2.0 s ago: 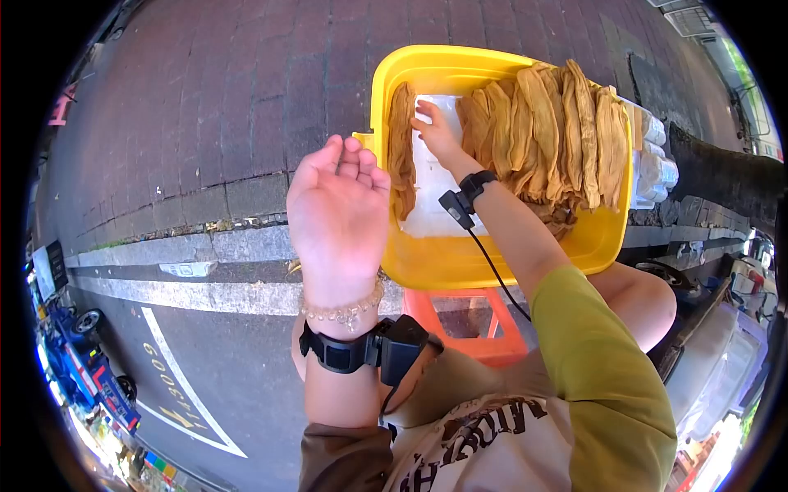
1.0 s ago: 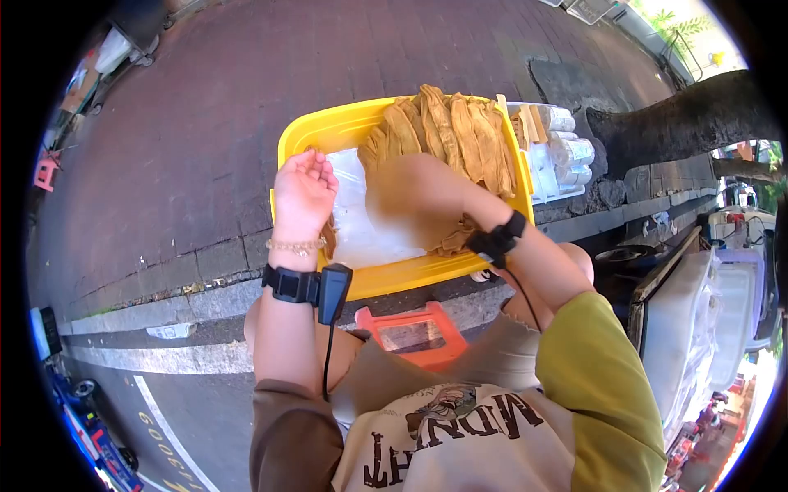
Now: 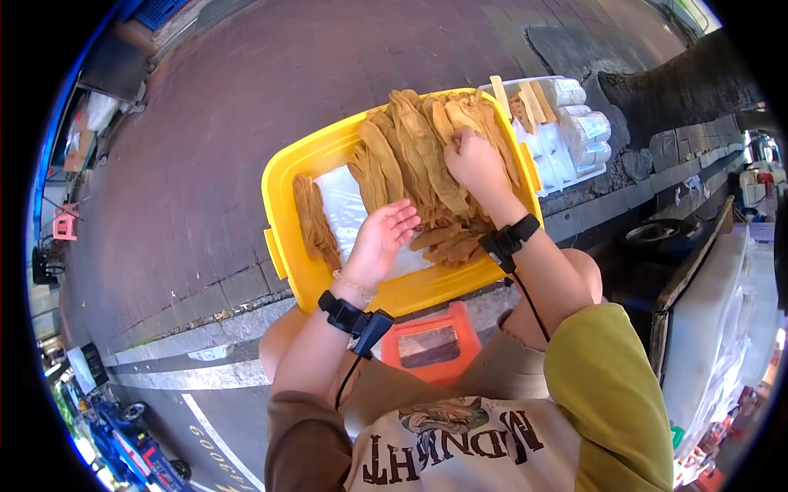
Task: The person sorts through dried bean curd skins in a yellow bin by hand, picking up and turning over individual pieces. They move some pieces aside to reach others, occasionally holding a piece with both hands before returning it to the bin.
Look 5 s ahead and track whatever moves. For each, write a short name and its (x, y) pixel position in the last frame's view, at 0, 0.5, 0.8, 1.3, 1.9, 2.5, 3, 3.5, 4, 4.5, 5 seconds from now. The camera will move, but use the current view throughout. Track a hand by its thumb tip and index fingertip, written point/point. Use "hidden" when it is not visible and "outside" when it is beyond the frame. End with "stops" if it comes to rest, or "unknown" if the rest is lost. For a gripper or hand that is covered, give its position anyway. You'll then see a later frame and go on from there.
bunch of dried bean curd skins: (462, 125) (352, 199) (338, 205) (368, 221) (352, 225) (352, 216) (370, 221) (353, 215) (376, 226) (365, 231) (356, 232)
left hand: (392, 203)/(408, 200) (347, 176)/(362, 171) (321, 177)/(342, 178) (350, 181)/(378, 173) (340, 187)/(363, 183) (312, 186)/(352, 168) (371, 188)/(381, 184) (348, 180)/(363, 183) (382, 199)/(393, 195) (371, 196)/(376, 199) (364, 199)/(366, 209)
right hand: (452, 145)/(463, 134) (432, 148)/(438, 133) (470, 141)/(480, 123) (373, 202)/(371, 190) (445, 145)/(458, 125) (368, 206)/(371, 200) (400, 179)/(409, 162) (464, 125)/(471, 113) (390, 202)/(399, 203) (436, 138)/(445, 125) (469, 147)/(488, 132)

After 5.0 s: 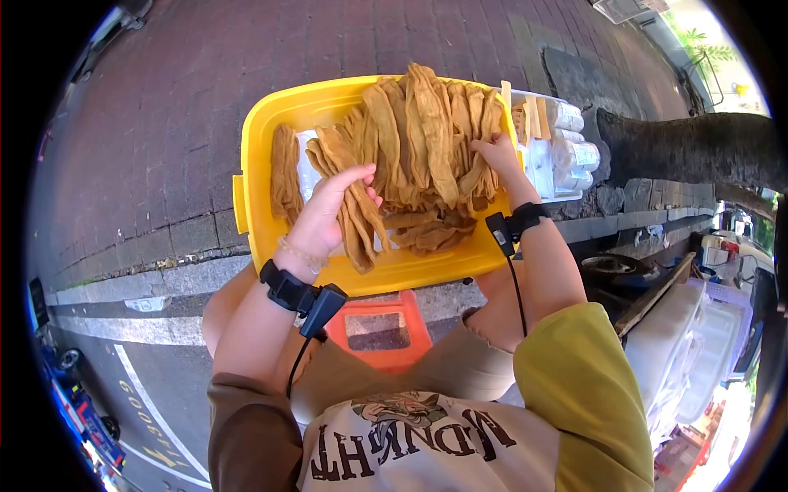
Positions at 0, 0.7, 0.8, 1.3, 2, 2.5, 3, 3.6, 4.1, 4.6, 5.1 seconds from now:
bunch of dried bean curd skins: (350, 197) (347, 173) (355, 178) (373, 171) (376, 164) (410, 160) (377, 154) (383, 160) (377, 159) (385, 187) (385, 188)
left hand: (368, 164)/(367, 175) (346, 136)/(358, 137) (346, 139)/(370, 132) (346, 139)/(378, 127) (384, 157)/(383, 135) (423, 205)/(384, 150) (366, 184)/(353, 140) (372, 188)/(360, 152) (388, 182)/(377, 141) (370, 184)/(387, 178) (355, 199)/(353, 187)
right hand: (470, 141)/(490, 132) (444, 118)/(456, 90) (403, 153)/(408, 111) (390, 178)/(390, 126) (393, 158)/(387, 133) (444, 148)/(397, 134) (382, 200)/(392, 177) (390, 188)/(389, 184) (588, 115)/(581, 129) (385, 171)/(363, 184) (370, 176)/(352, 174)

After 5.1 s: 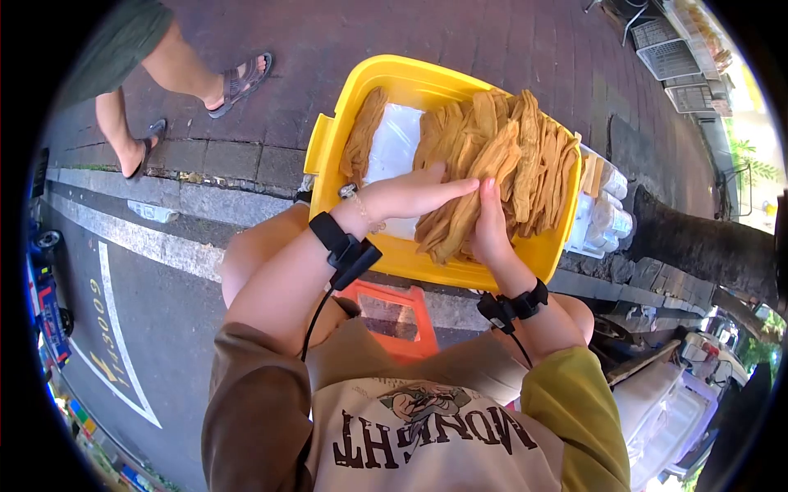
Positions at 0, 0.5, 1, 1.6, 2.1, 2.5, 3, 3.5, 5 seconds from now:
bunch of dried bean curd skins: (474, 187) (400, 135) (393, 137) (386, 134) (386, 136) (393, 133) stops
bunch of dried bean curd skins: hidden hidden hidden hidden hidden hidden (524, 176) (520, 168) (456, 172)
left hand: (465, 186)/(454, 174) (346, 111)/(333, 86) (331, 99)/(319, 73) (357, 106)/(343, 82) (374, 125)/(355, 104) (430, 199)/(422, 162) (503, 180)/(499, 170) (513, 195)/(512, 188) (462, 130)/(471, 136)
right hand: (493, 172)/(465, 162) (403, 111)/(403, 111) (393, 109)/(405, 107) (376, 122)/(400, 116) (399, 106)/(394, 111) (552, 191)/(547, 192) (547, 181)/(554, 179) (523, 184)/(543, 176) (507, 192)/(525, 156)

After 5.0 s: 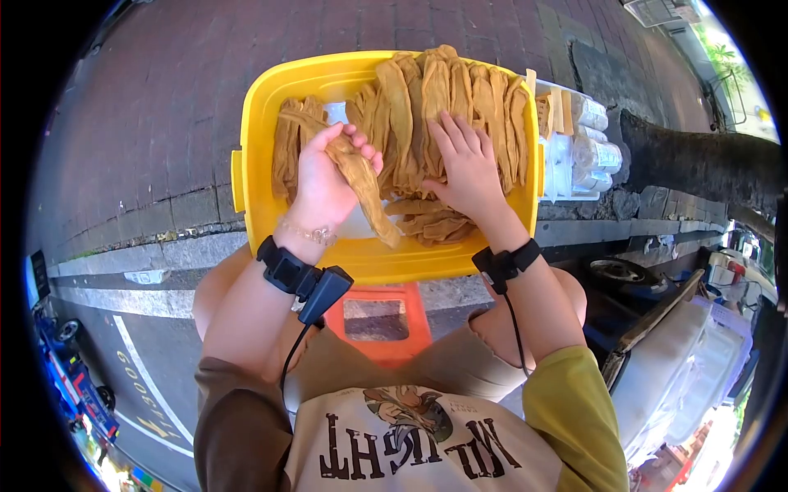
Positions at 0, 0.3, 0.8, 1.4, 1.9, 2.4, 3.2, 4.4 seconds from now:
bunch of dried bean curd skins: (353, 170) (369, 184) (371, 186) (355, 166) (350, 176) (360, 176) (342, 169) (363, 166)
left hand: (338, 123)/(350, 126) (344, 130)/(376, 120) (354, 132)/(392, 132) (330, 116)/(362, 121) (320, 120)/(364, 134) (329, 121)/(373, 136) (337, 119)/(345, 130) (336, 128)/(359, 126)
right hand: (432, 166)/(436, 119) (430, 158)/(436, 119) (453, 125)/(446, 88) (373, 223)/(356, 176) (420, 159)/(422, 123) (423, 153)/(411, 112) (420, 177)/(395, 149) (402, 204)/(377, 160)

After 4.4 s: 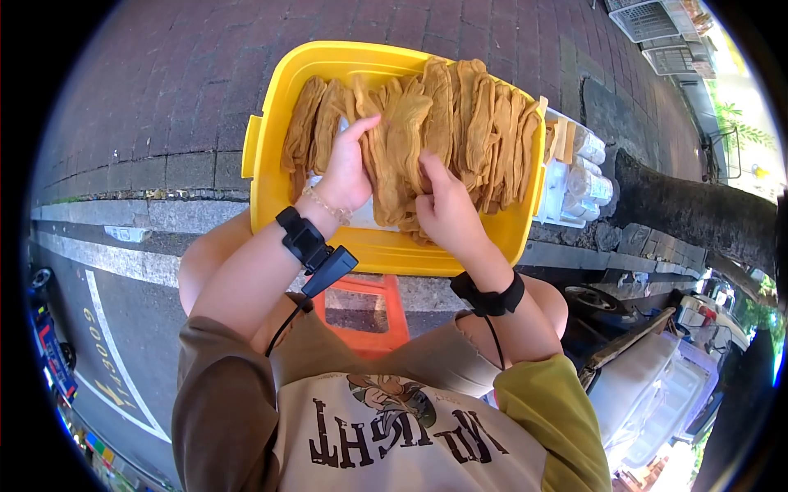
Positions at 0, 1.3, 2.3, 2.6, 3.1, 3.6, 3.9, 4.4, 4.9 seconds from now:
bunch of dried bean curd skins: (392, 154) (376, 161) (402, 162) (411, 177) (431, 154) (346, 134) (349, 134) (346, 135) (351, 110)
left hand: (377, 113)/(397, 116) (368, 110)/(385, 119) (408, 131)/(415, 128) (415, 165)/(430, 156) (419, 173)/(375, 128) (324, 164)/(307, 101) (330, 171)/(316, 106) (336, 179)/(344, 127) (386, 152)/(379, 118)
right hand: (424, 196)/(411, 150) (413, 207)/(399, 190) (418, 174)/(426, 144) (422, 175)/(429, 143) (394, 193)/(393, 171) (339, 119)/(358, 102) (336, 112)/(356, 96) (329, 112)/(333, 99) (450, 182)/(442, 144)

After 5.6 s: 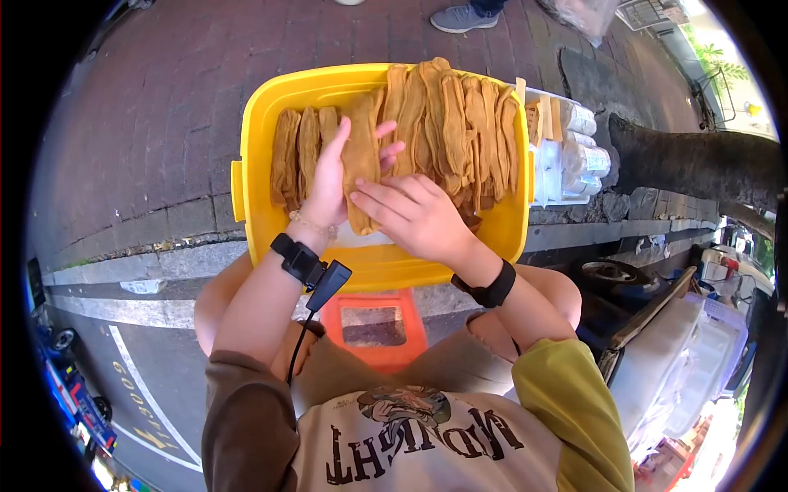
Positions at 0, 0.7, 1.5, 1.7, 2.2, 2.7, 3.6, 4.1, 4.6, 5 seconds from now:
bunch of dried bean curd skins: (361, 160) (301, 162) (338, 185) (358, 190) (332, 173) (316, 153) (357, 173) (342, 187) stops
left hand: (345, 116)/(381, 117) (262, 124)/(304, 111) (331, 144)/(370, 140) (348, 145)/(383, 146) (323, 118)/(345, 121) (324, 127)/(326, 119) (347, 143)/(368, 143) (346, 140)/(352, 144) (348, 144)/(357, 144) (347, 143)/(356, 151)
right hand: (391, 213)/(362, 189) (407, 191)/(402, 148) (421, 145)/(424, 137) (479, 110)/(469, 94) (376, 243)/(348, 221) (446, 157)/(462, 127) (379, 226)/(352, 195) (438, 137)/(445, 118) (447, 142)/(470, 124) (451, 143)/(474, 120)

